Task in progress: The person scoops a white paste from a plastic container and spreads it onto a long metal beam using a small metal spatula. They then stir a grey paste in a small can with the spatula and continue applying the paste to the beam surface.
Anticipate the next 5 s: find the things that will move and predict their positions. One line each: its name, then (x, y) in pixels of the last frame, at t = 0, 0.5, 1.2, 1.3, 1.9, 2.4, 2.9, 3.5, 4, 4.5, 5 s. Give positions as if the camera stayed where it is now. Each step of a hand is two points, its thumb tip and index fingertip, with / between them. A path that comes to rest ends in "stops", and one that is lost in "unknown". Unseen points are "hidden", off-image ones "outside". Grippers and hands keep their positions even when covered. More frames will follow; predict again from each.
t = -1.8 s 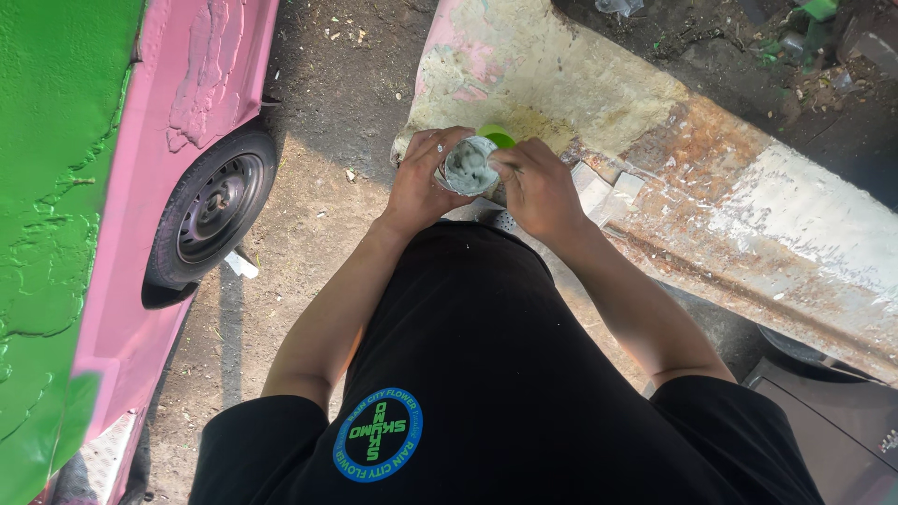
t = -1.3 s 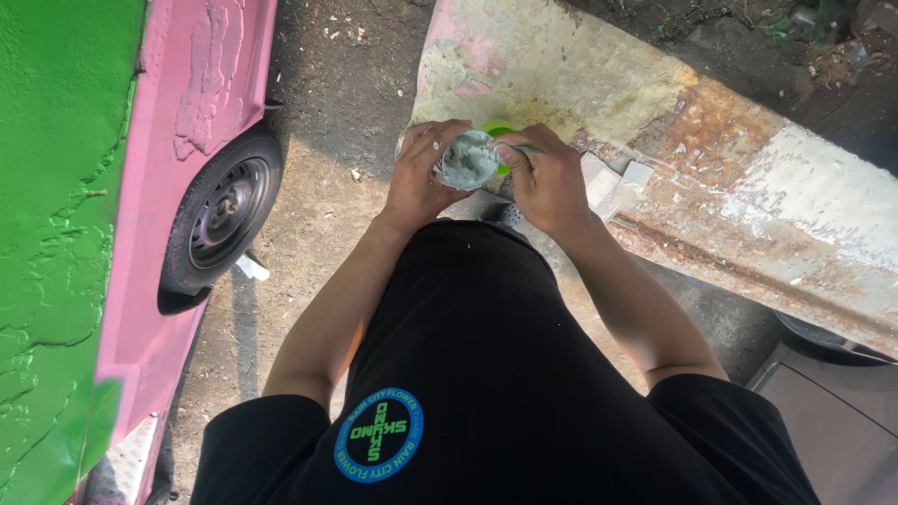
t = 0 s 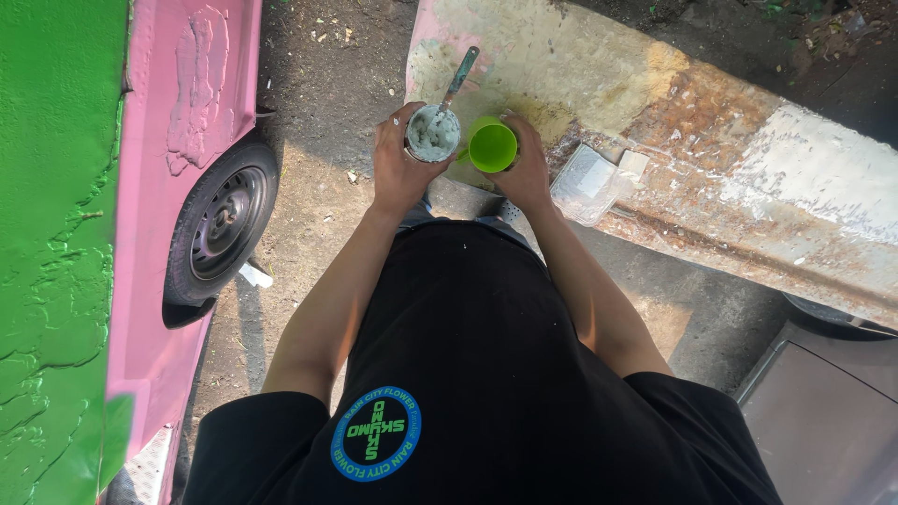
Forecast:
small red can of grey paste: (432, 135) (435, 133) (439, 131) (439, 131) (437, 104) (466, 102) (476, 108) (493, 149) (488, 140) (494, 153) (502, 157)
small metal spatula with green handle: (452, 90) (457, 88) (467, 84) (467, 84) (453, 51) (490, 54) (505, 59) (522, 143) (518, 144) (522, 153) (528, 164)
lime green plastic cup: (492, 147) (499, 138) (491, 137) (491, 137) (536, 95) (571, 35) stops
left hand: (454, 157)/(423, 104) (458, 156)/(425, 101) (461, 154)/(432, 98) (462, 155)/(433, 98) (464, 128)/(424, 70) (488, 130)/(460, 67) (497, 135)/(473, 74) (488, 186)/(504, 119) (487, 170)/(496, 106) (500, 182)/(502, 122) (503, 186)/(509, 127)
right hand: (467, 155)/(499, 99) (493, 168)/(512, 104) (495, 170)/(503, 103) (494, 172)/(502, 105) (498, 111)/(554, 54) (521, 50)/outside (551, 85)/(614, 20) (535, 148)/(528, 130) (544, 166)/(543, 158) (536, 173)/(539, 170) (538, 175)/(536, 174)

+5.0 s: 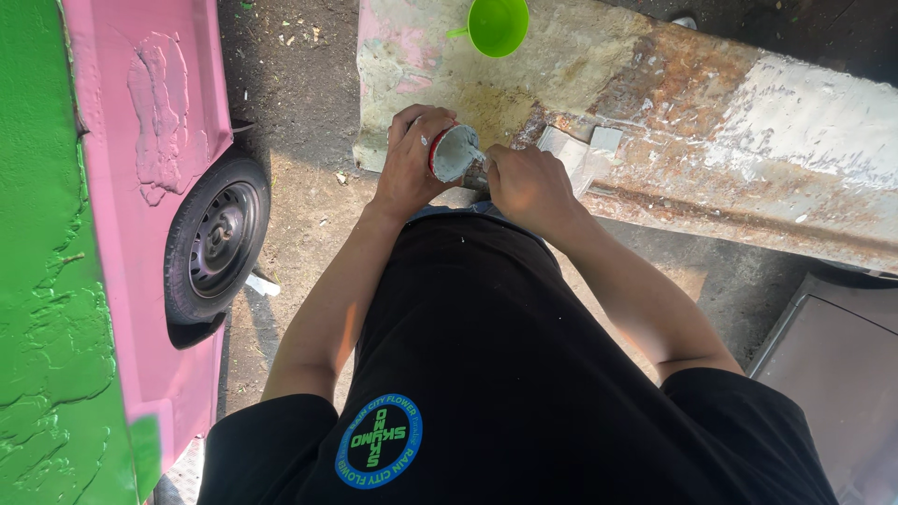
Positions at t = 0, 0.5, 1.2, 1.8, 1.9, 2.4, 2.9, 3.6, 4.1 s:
small metal spatula with green handle: (481, 157) (471, 170) (479, 173) (478, 162) (476, 167) (485, 137) (480, 171) (486, 164) (493, 176)
left hand: (462, 181)/(452, 122) (462, 173)/(448, 116) (446, 192)/(457, 116) (420, 171)/(446, 101) (406, 136)/(435, 103) (420, 93)/(453, 108) (431, 102)/(457, 123) (434, 109)/(458, 131) (441, 116)/(464, 140)
right hand: (492, 168)/(491, 166) (477, 174)/(473, 171) (492, 179)/(490, 177) (484, 176)/(489, 171) (484, 182)/(491, 182) (504, 173)/(499, 154) (490, 186)/(497, 187) (501, 187)/(506, 184) (505, 188)/(509, 190)

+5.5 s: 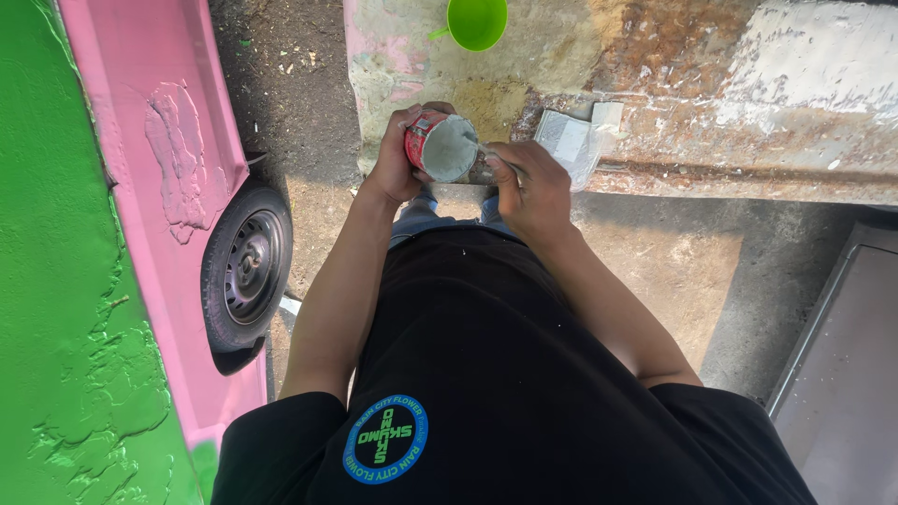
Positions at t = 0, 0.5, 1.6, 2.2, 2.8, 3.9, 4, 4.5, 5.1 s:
small red can of grey paste: (442, 146) (441, 136) (439, 140) (443, 146) (447, 145) (467, 148) (467, 148) (474, 150) (466, 130)
small metal spatula with green handle: (491, 153) (495, 163) (480, 163) (484, 167) (486, 160) (516, 167) (513, 178) (523, 152) (521, 171)
left hand: (410, 104)/(449, 113) (412, 96)/(447, 104) (407, 99)/(449, 106) (415, 106)/(456, 114) (418, 105)/(457, 113) (443, 108)/(475, 122) (439, 107)/(474, 119) (447, 106)/(481, 120) (428, 99)/(463, 94)
right hand: (496, 158)/(494, 150) (481, 160)/(480, 150) (472, 160)/(470, 151) (481, 167)/(480, 157) (483, 161)/(480, 152) (514, 170)/(513, 163) (508, 178)/(507, 172) (523, 148)/(519, 140) (522, 165)/(517, 163)

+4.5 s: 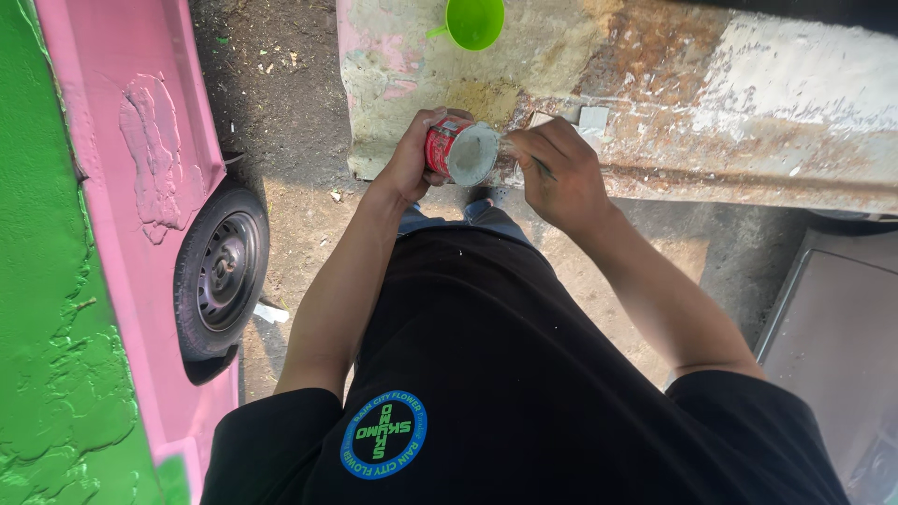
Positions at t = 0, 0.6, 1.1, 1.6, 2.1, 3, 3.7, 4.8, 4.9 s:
small red can of grey paste: (463, 150) (455, 131) (463, 125) (458, 136) (445, 143) (461, 157) (459, 142) (523, 120) (514, 116)
small metal spatula with green handle: (516, 150) (513, 169) (530, 165) (522, 145) (480, 181) (497, 157) (521, 152) (604, 136) (603, 129)
left hand: (438, 106)/(470, 121) (419, 98)/(452, 95) (424, 113)/(446, 90) (416, 100)/(448, 94) (413, 98)/(455, 103) (437, 125)/(478, 127) (423, 103)/(467, 132) (489, 82)/(532, 108) (477, 81)/(521, 106)
right hand: (516, 146)/(513, 139) (515, 163)/(510, 162) (522, 150)/(515, 151) (518, 149)/(518, 143) (473, 186)/(473, 174) (479, 157)/(480, 149) (516, 159)/(514, 147) (596, 134)/(588, 135) (589, 119)/(580, 119)

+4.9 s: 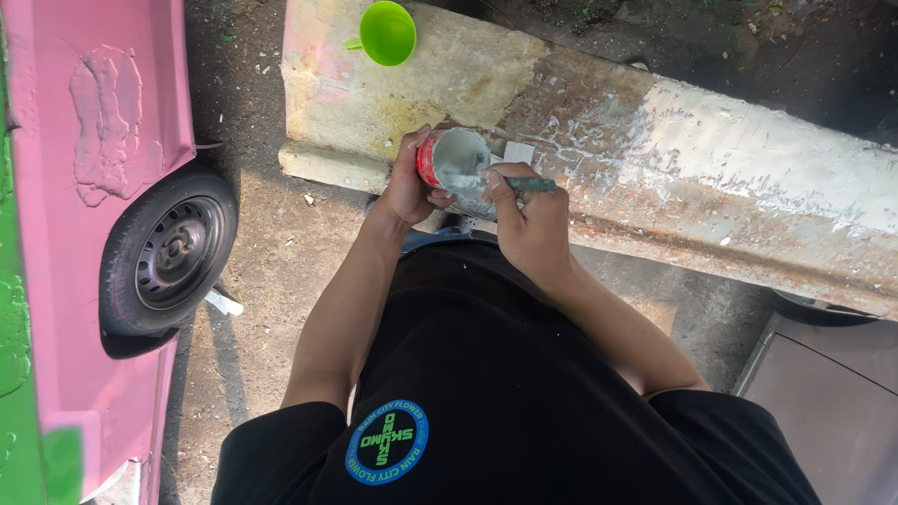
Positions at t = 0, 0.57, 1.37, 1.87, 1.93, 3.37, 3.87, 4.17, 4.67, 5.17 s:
small red can of grey paste: (453, 160) (436, 170) (413, 163) (393, 174) (391, 177) (357, 183) stops
small metal spatula with green handle: (508, 182) (479, 168) (447, 190) (413, 200) (407, 192) (367, 189) (386, 183) (377, 203) (370, 189) (390, 196)
left hand: (422, 124)/(460, 152) (405, 134)/(450, 158) (379, 134)/(424, 139) (359, 138)/(403, 146) (358, 140)/(402, 153) (320, 149)/(364, 161) (321, 157)/(362, 168) (319, 157)/(361, 164) (320, 152)/(369, 168) (322, 149)/(366, 166)
right hand: (495, 172)/(491, 171) (462, 168)/(463, 157) (434, 183)/(433, 178) (402, 199)/(399, 189) (395, 189)/(393, 180) (360, 192)/(364, 184) (367, 177)/(365, 179) (361, 202)/(365, 200) (361, 192)/(360, 182) (368, 197)/(390, 208)

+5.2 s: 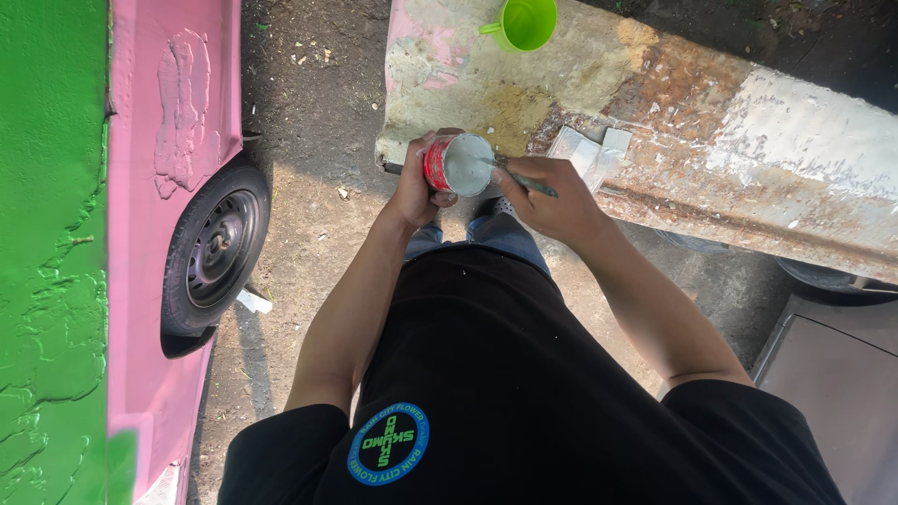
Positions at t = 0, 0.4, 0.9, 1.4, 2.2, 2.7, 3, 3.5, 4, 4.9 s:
small red can of grey paste: (459, 164) (466, 174) (461, 171) (463, 176) (466, 174) (466, 175) (464, 176) (459, 177) (468, 179) (576, 180)
small metal spatula with green handle: (514, 175) (499, 167) (495, 182) (495, 188) (506, 192) (509, 174) (511, 204) (507, 196) (515, 206) (647, 184)
left hand: (427, 131)/(468, 149) (435, 140)/(472, 159) (430, 139)/(472, 155) (433, 142)/(477, 160) (434, 139)/(478, 164) (434, 139)/(478, 160) (430, 139)/(471, 161) (426, 140)/(471, 165) (436, 141)/(479, 170) (555, 146)/(586, 173)
right hand: (493, 177)/(511, 188) (483, 163)/(497, 170) (476, 176)/(487, 180) (475, 185)/(487, 191) (489, 194)/(497, 197) (491, 169)/(498, 169) (492, 201)/(501, 207) (492, 196)/(502, 201) (492, 204)/(501, 210) (632, 182)/(633, 184)

